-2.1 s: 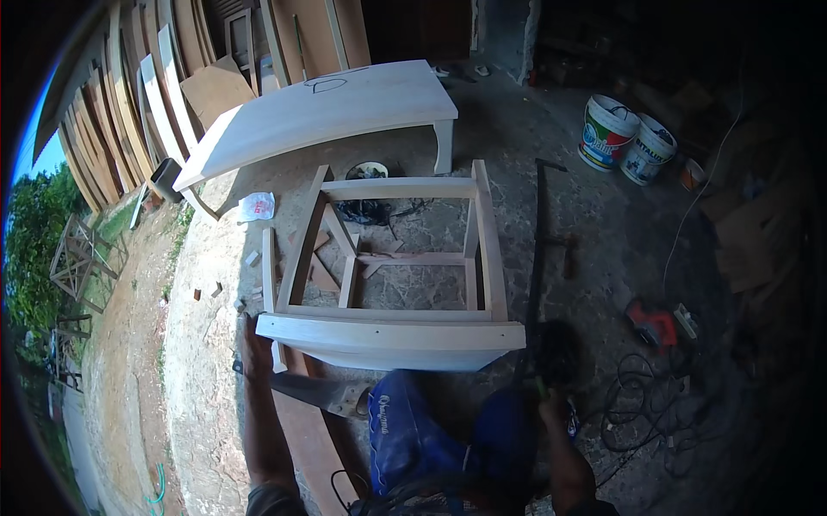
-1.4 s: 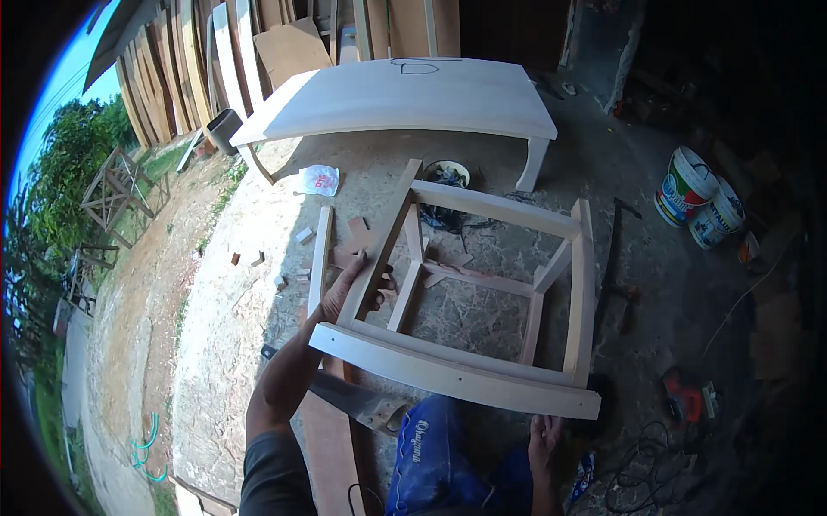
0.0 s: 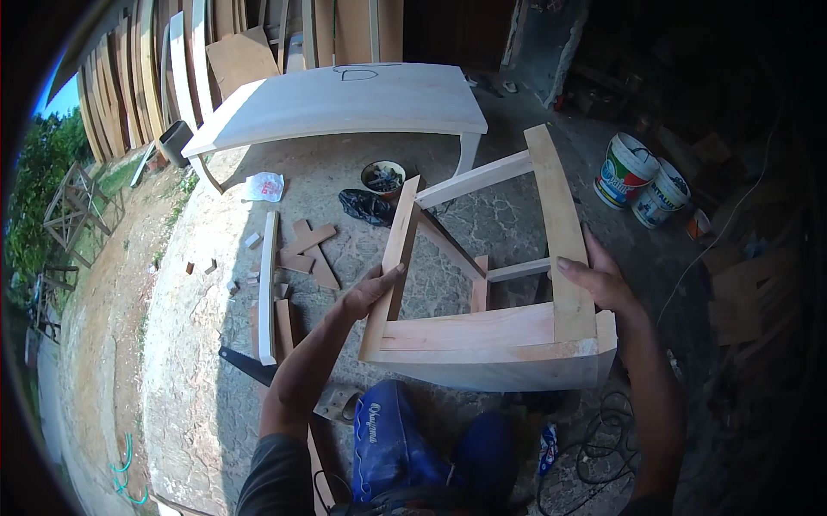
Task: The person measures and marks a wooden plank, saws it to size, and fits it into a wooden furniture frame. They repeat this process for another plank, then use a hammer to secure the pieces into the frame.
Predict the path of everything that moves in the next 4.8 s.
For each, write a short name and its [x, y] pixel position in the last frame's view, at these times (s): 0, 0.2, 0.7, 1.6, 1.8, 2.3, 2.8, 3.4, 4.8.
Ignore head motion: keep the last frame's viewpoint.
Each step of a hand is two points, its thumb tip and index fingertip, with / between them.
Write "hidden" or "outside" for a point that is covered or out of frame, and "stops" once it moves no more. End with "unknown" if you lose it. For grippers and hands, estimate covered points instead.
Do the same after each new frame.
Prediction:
wooden furniture frame: [481, 325] [477, 322] [465, 280] [462, 304] [458, 302] [456, 294] stops
narrow pale wooden plank: [267, 286] [267, 286] [267, 286] [267, 286] [267, 286] [268, 267] [272, 275] [288, 398] [431, 496]
left hand: [400, 268]/[402, 273] [402, 264]/[398, 266] [355, 200]/[350, 202] [373, 229]/[366, 226] [368, 227]/[361, 228] [268, 315]/[268, 312] [288, 325]/[289, 330] [366, 411]/[371, 409] [466, 455]/[480, 426]
right hand: [561, 263]/[564, 220] [572, 253]/[569, 217] [550, 224]/[551, 196] [539, 261]/[543, 234] [535, 255]/[537, 231] [562, 382]/[566, 379] [517, 426]/[523, 418] [397, 402]/[402, 397] outside

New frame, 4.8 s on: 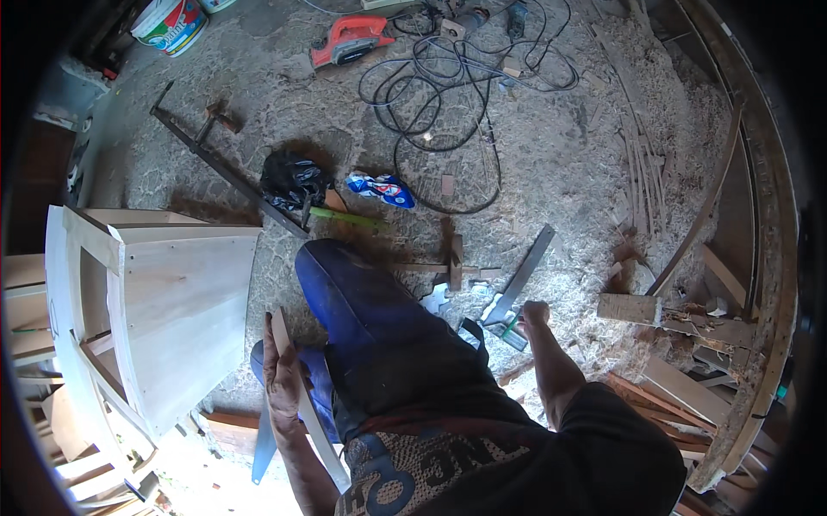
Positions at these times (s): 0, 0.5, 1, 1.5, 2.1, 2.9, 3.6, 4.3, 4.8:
narrow pale wooden plank: [310, 415] [301, 403] [309, 396] [277, 424] [278, 442] [273, 455] [250, 466] stops
metal try square: [518, 281] [518, 280] [411, 190] [124, 339] [101, 329] [95, 341] [83, 356] [78, 353] [78, 350]
green pencil: hidden hidden hidden [257, 268] [307, 308] [290, 313] [233, 352] [225, 336] [219, 331]
left hand: [290, 346]/[268, 316] [296, 325]/[287, 287] [298, 314]/[288, 275] [226, 353]/[253, 294] [241, 350]/[249, 329] [222, 352]/[232, 331] [195, 359]/[211, 352] [193, 361]/[204, 347] [200, 361]/[208, 347]
right hand: [524, 298]/[523, 307] [495, 340]/[509, 331] [450, 259]/[457, 228] [324, 309]/[273, 321] [281, 333]/[276, 314] [264, 339]/[257, 319] [231, 347]/[217, 337] [205, 345]/[185, 343] [200, 349]/[189, 343]

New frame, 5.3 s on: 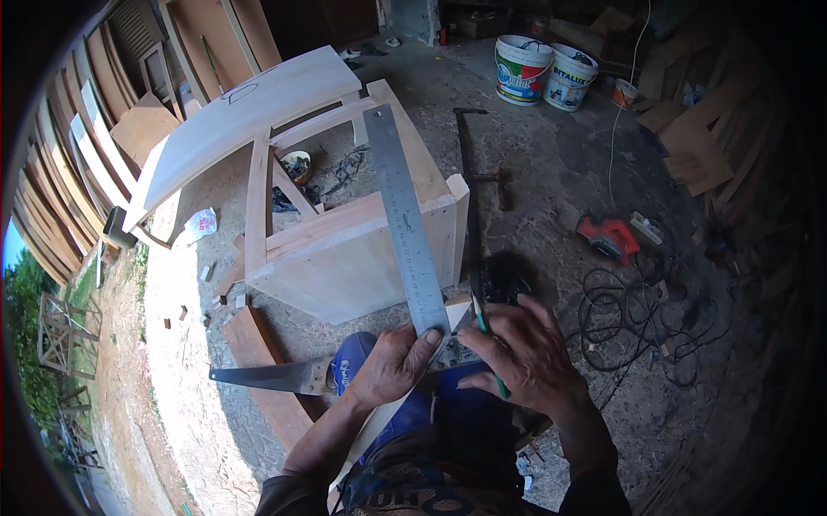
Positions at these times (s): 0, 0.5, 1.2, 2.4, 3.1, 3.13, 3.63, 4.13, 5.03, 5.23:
narrow pale wooden plank: [384, 415] [410, 395] [419, 416] [399, 409] [405, 395] [409, 394] [313, 419] [302, 477] [329, 454] [321, 456]
metal try square: [408, 230] [452, 249] [370, 287] [355, 296] [355, 298] [361, 294] [592, 398] [581, 409] hidden hidden
green pencil: [490, 346] hidden hidden [526, 355] [502, 370] [503, 373] hidden hidden hidden hidden
left hand: [439, 340]/[437, 340] [457, 360]/[464, 334] [473, 365]/[472, 346] [443, 345]/[445, 324] [436, 340]/[441, 330] [443, 343]/[444, 330] [327, 370]/[313, 366] [293, 425]/[278, 418] [336, 459]/[329, 459] [334, 456]/[330, 453]
right hand: [474, 364]/[464, 334] [539, 358]/[537, 336] [469, 391]/[465, 352] [492, 354]/[504, 343] [474, 353]/[477, 338] [480, 353]/[480, 338] [576, 441]/[576, 437] [569, 442]/[571, 443] unknown

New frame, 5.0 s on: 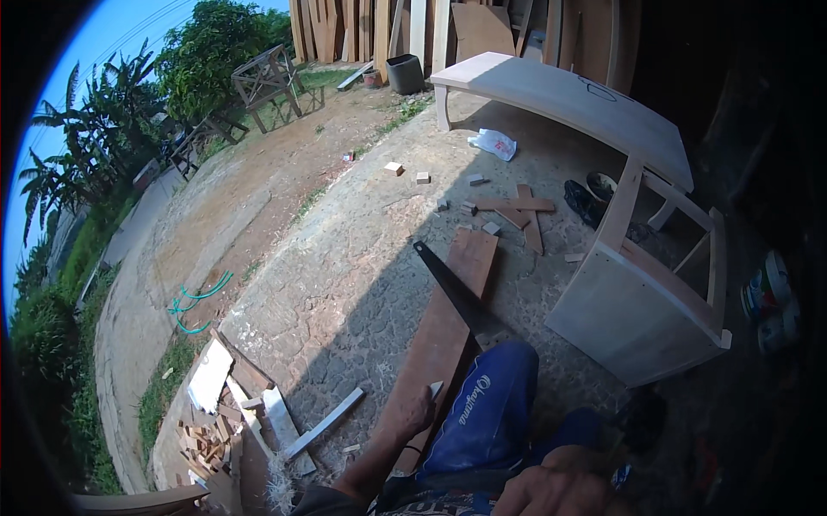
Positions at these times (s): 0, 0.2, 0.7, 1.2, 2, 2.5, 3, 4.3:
narrow pale wooden plank: [433, 391] [428, 386] [390, 425] [433, 359] [403, 403] [441, 288] [449, 277] [449, 275]
hand saw: [463, 297] [463, 297] [463, 297] [463, 297] [466, 299] [477, 294] [489, 275] [474, 294]
left hand: [434, 400]/[426, 393] [440, 398]/[435, 391] [423, 366]/[413, 373] [439, 371]/[427, 365] [426, 344]/[418, 338] [443, 301]/[435, 298] [449, 276]/[442, 284] [444, 272]/[442, 287]
right hand: outside outside [663, 443]/[651, 446] [526, 362]/[516, 357] [500, 357]/[505, 336] [504, 364]/[511, 339] [519, 357]/[531, 330] [511, 360]/[518, 335]

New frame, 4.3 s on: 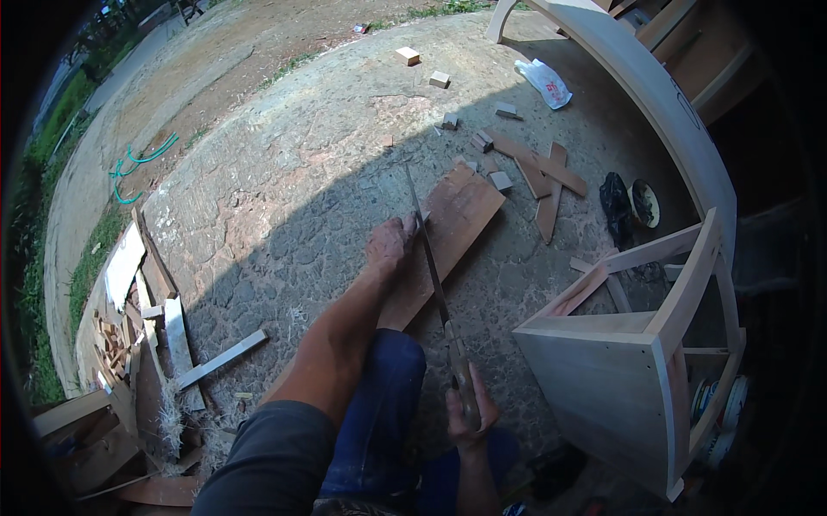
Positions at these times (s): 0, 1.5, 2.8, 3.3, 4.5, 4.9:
hand saw: [437, 284] [440, 299] [437, 276] [435, 279] [439, 263] [431, 240]
left hand: [412, 217]/[402, 233] [411, 216]/[401, 233] [411, 216]/[402, 233] [410, 251]/[402, 234] [406, 242]/[401, 233] [408, 244]/[403, 233]
right hand: [450, 393]/[473, 364] [457, 415]/[479, 385] [451, 382]/[471, 352] [446, 381]/[467, 352] [444, 362]/[468, 334] [444, 332]/[465, 303]

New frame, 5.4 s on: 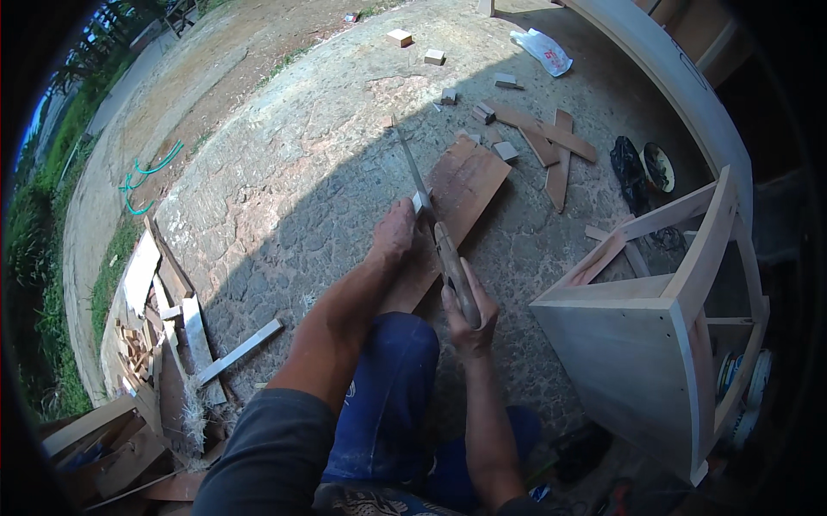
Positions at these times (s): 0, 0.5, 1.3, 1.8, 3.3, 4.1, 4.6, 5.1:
hand saw: [429, 210] [429, 211] [449, 298] [449, 291] [425, 208] [432, 254] [434, 257] [436, 261]
right hand: [449, 305]/[466, 274] [449, 306]/[464, 274] [468, 407]/[489, 378] [477, 407]/[495, 377] [446, 296]/[464, 266] [461, 350]/[476, 318] [461, 355]/[478, 324] [461, 358]/[478, 327]

